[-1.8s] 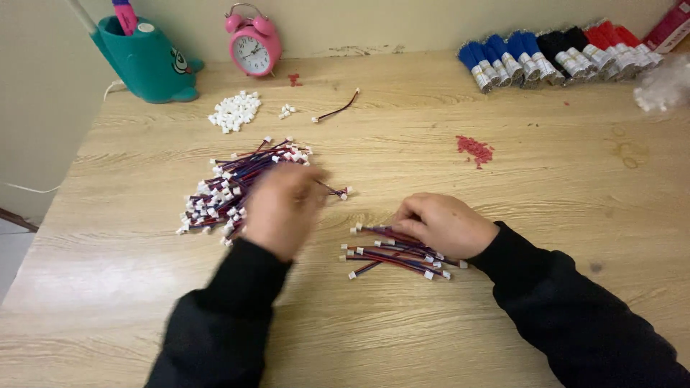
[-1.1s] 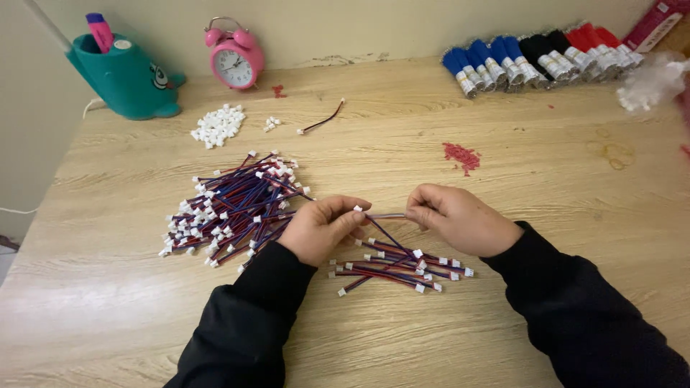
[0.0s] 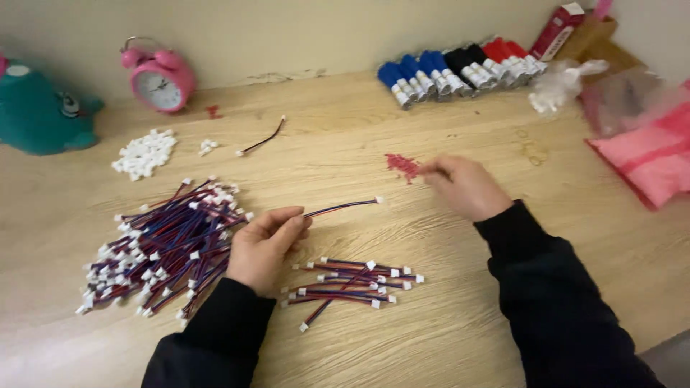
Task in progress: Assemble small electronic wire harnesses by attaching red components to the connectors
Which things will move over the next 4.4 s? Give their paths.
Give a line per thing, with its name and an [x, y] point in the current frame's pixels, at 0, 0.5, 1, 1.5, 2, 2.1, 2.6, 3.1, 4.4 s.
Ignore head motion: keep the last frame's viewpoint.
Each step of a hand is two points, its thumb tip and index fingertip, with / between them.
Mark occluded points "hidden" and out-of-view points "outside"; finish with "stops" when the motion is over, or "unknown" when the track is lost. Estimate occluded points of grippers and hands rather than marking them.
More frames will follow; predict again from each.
red and blue wire harness with white connectors: [339, 206] [339, 209] [340, 212] [331, 218] [332, 206] [333, 206] [333, 208] [337, 217] [343, 216]
right hand: [425, 180]/[423, 172] [412, 181]/[410, 176] [394, 176]/[400, 176] [332, 208]/[333, 197] [305, 223]/[303, 211] [304, 220]/[301, 210] [298, 223]/[302, 216] [297, 235]/[305, 225] [310, 229]/[304, 223]

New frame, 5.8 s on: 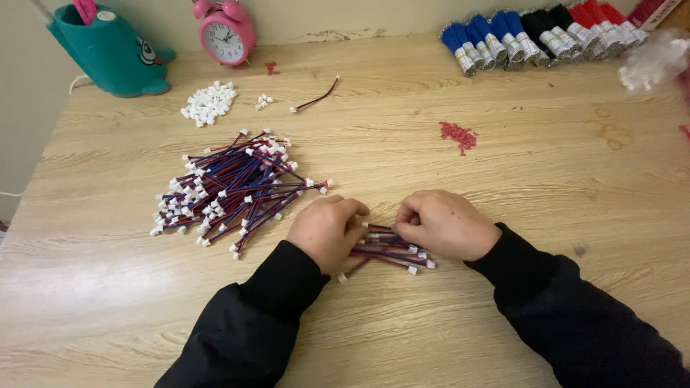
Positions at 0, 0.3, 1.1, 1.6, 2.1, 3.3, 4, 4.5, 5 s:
red and blue wire harness with white connectors: [386, 227] [385, 224] [397, 164] [395, 164] [388, 162] [372, 164] [391, 168] [391, 173] [397, 179]
left hand: [361, 227]/[364, 215] [369, 223]/[368, 215] [359, 176]/[359, 171] [358, 176]/[360, 170] [358, 174]/[360, 169] [349, 168]/[347, 158] [358, 174]/[353, 157] [355, 174]/[349, 153] [361, 177]/[357, 152]
right hand: [399, 231]/[405, 228] [397, 227]/[403, 223] [477, 160]/[471, 155] [458, 157]/[461, 154] [433, 158]/[436, 150] [368, 173]/[366, 158] [358, 176]/[358, 161] [356, 176]/[358, 174] [368, 185]/[365, 180]

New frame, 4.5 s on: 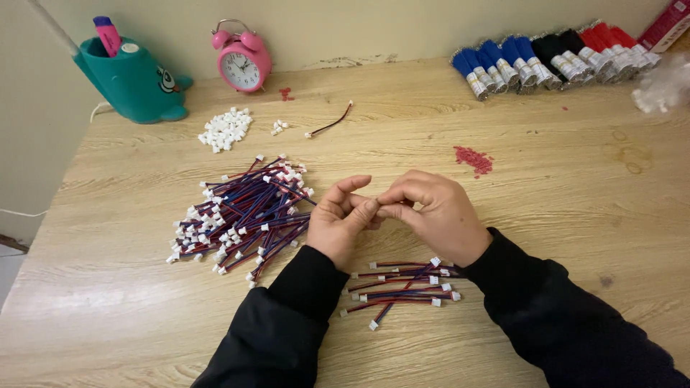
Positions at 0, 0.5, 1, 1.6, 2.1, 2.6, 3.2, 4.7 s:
red and blue wire harness with white connectors: [410, 202] [417, 209] [241, 194] hidden hidden hidden hidden hidden
red and blue wire harness with white connectors: hidden hidden hidden [401, 264] [419, 220] [411, 203] [406, 198] [411, 203]
left hand: [373, 201]/[366, 180] [380, 206]/[375, 180] [231, 200]/[224, 190] [380, 264]/[376, 254] [391, 220]/[392, 214] [374, 212]/[373, 200] [368, 205]/[368, 196] [370, 209]/[363, 190]
right hand: [376, 206]/[378, 205] [389, 216]/[387, 212] [410, 265]/[413, 268] [411, 264]/[418, 262] [434, 225]/[433, 222] [482, 178]/[482, 173] [476, 167]/[478, 160] [377, 205]/[377, 203]

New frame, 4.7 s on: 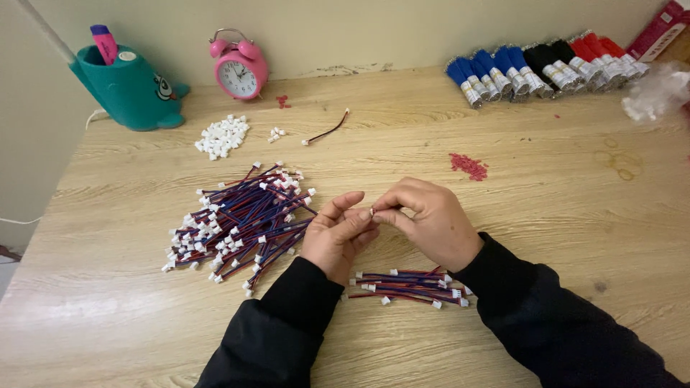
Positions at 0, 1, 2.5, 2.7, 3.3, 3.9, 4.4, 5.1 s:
red and blue wire harness with white connectors: [408, 210] [352, 202] hidden hidden hidden hidden hidden hidden
red and blue wire harness with white connectors: hidden hidden [433, 231] [434, 228] [414, 204] [412, 202] stops
left hand: [367, 215]/[360, 197] [325, 208]/[315, 185] [388, 222]/[389, 213] [386, 221]/[389, 213] [372, 209]/[374, 205] [370, 209]/[370, 204] stops
right hand: [374, 213]/[374, 210] [397, 232]/[389, 218] [469, 244]/[465, 236] [468, 237]/[465, 229] [480, 187]/[470, 183] [484, 190]/[472, 181] [486, 185]/[478, 179] [483, 188]/[471, 181]

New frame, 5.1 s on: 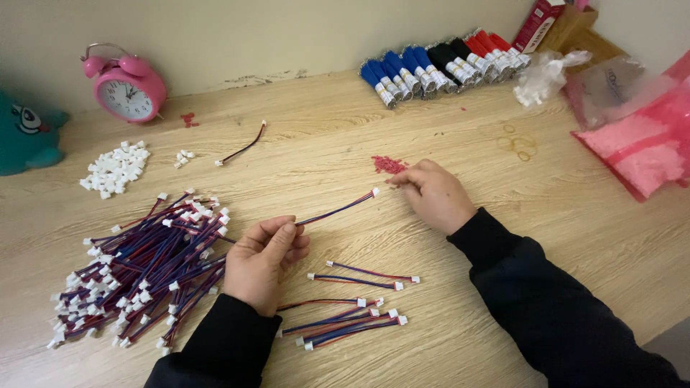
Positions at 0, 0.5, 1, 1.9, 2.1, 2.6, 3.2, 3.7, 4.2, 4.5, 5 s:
red and blue wire harness with white connectors: [335, 211] [335, 211] [335, 207] [334, 209] [335, 209] [333, 219] [333, 225] [336, 224] [337, 221] [331, 232] [159, 239]
red and blue wire harness with white connectors: [373, 273] [373, 273] [373, 273] [373, 273] [373, 273] [373, 273] [373, 273] [373, 273] [373, 273] [373, 273] [357, 262]
left hand: [291, 227]/[292, 221] [291, 227]/[293, 220] [291, 225]/[293, 217] [292, 220]/[294, 215] [292, 221]/[295, 216] [295, 227]/[292, 214] [300, 231]/[293, 214] [298, 232]/[290, 211] [296, 230]/[286, 206] [298, 240]/[289, 211] [124, 258]/[115, 247]
right hand: [405, 187]/[394, 182] [399, 192]/[397, 185] [391, 186]/[395, 179] [298, 238]/[296, 219] [298, 234]/[295, 223] [294, 233]/[294, 230] [293, 241]/[296, 235] [302, 238]/[297, 235] [304, 233]/[294, 229] [306, 245]/[295, 244] [342, 268]/[349, 259]

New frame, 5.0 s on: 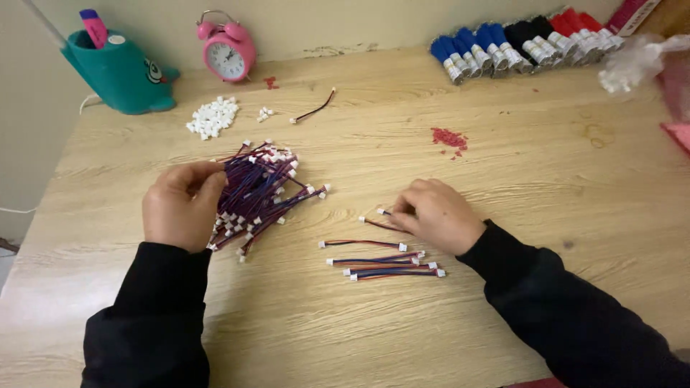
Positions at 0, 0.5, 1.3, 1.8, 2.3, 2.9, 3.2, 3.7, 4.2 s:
red and blue wire harness with white connectors: [405, 219] [399, 196] [389, 188] [389, 185] [390, 186] [375, 170] [387, 160] [388, 172] [388, 173]
left hand: [223, 178]/[218, 168] [378, 193]/[381, 187] [360, 182]/[360, 183] [359, 189]/[360, 183] [360, 190]/[363, 184] [354, 177]/[352, 168] [350, 176]/[343, 162] [354, 180]/[348, 162] [353, 181]/[346, 160]
right hand: [391, 218]/[399, 212] [406, 191]/[403, 192] [441, 149]/[447, 150] [427, 141]/[427, 137] [407, 140]/[411, 140] [370, 168]/[367, 154] [363, 171]/[358, 160] [356, 174]/[353, 168] [353, 178]/[355, 176]

